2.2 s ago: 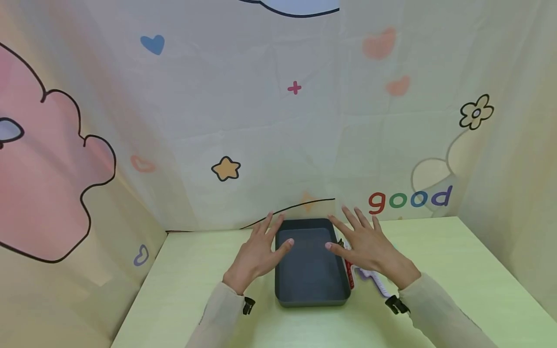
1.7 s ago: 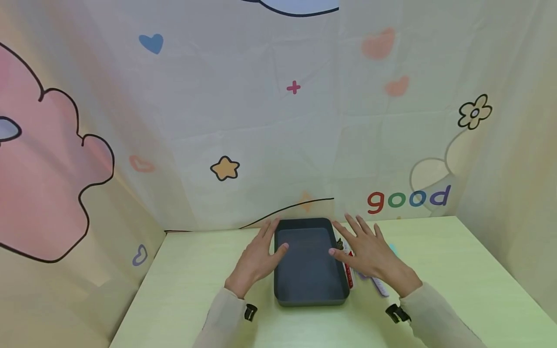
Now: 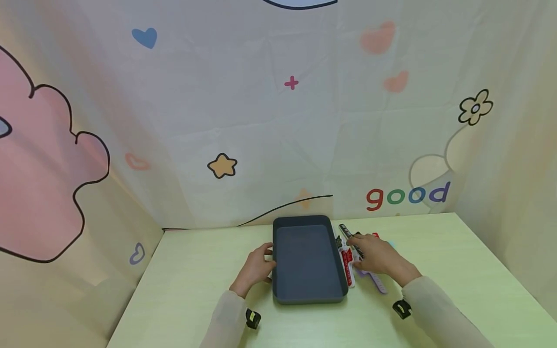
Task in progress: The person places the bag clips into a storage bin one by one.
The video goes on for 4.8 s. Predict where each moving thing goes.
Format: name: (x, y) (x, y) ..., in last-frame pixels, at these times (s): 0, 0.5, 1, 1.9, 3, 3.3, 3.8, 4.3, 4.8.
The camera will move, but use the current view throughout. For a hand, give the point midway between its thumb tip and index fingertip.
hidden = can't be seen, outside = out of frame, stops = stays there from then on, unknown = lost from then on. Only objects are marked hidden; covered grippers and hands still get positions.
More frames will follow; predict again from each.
red bag clip: (346, 262) (346, 262) (347, 262) (351, 262) (349, 248) (345, 242) (331, 236) (317, 230) (303, 231)
right hand: (348, 249) (347, 251) (347, 253) (350, 253) (351, 243) (347, 238) (333, 232) (319, 226) (306, 227)

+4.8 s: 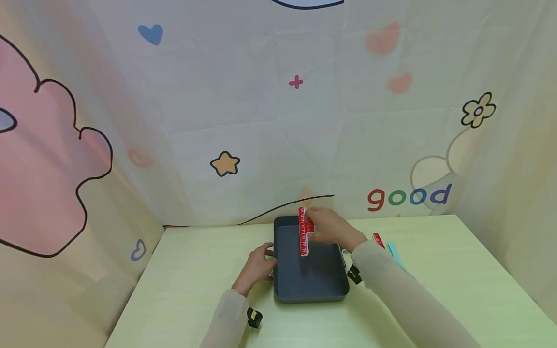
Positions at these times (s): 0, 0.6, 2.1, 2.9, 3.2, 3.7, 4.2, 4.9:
red bag clip: (305, 230) (295, 237) (289, 247) stops
right hand: (308, 226) (298, 233) (294, 233) (313, 228) (324, 227) (346, 228) (363, 235) (368, 245)

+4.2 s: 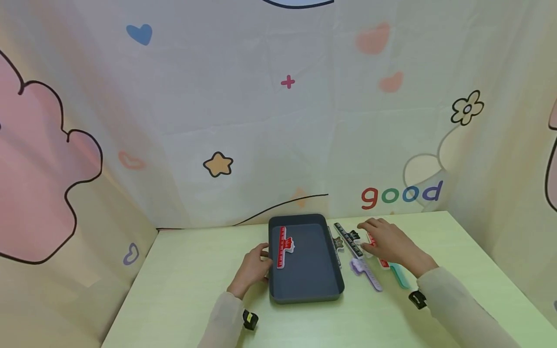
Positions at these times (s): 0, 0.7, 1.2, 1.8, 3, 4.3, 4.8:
red bag clip: (378, 251) (378, 251) (374, 248) (374, 248) (362, 232) (323, 226) (312, 228)
right hand: (357, 233) (362, 243) (362, 246) (361, 245) (352, 232) (315, 224) (306, 226)

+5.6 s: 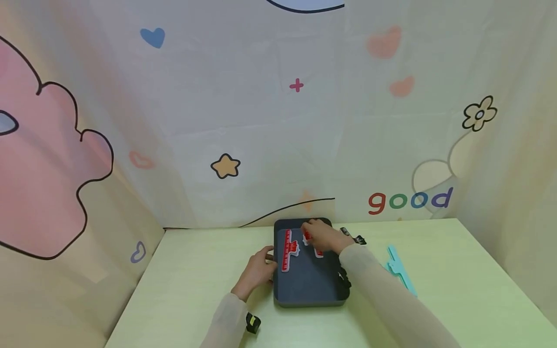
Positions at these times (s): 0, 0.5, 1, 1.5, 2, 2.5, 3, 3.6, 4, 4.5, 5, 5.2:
right hand: (305, 234) (304, 238) (303, 234) (307, 230) (314, 228) (328, 227) (343, 233) (352, 249) (357, 261) stops

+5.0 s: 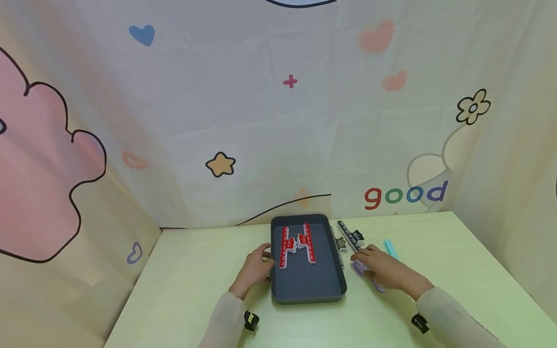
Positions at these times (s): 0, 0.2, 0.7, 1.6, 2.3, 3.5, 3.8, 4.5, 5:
lavender bag clip: (366, 271) (365, 270) (362, 270) (355, 255) (347, 247) (323, 233) (319, 233) (318, 239) (319, 242)
right hand: (355, 260) (355, 261) (354, 259) (345, 245) (337, 239) (316, 227) (312, 225) (312, 229) (313, 232)

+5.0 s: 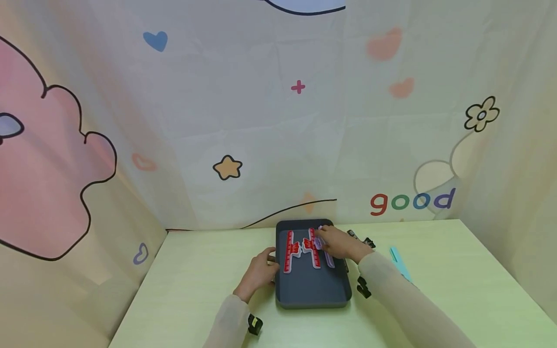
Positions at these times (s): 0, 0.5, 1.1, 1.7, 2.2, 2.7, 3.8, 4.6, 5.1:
right hand: (318, 236) (318, 238) (317, 237) (328, 234) (344, 235) (346, 240) (342, 244) (347, 243) (352, 239)

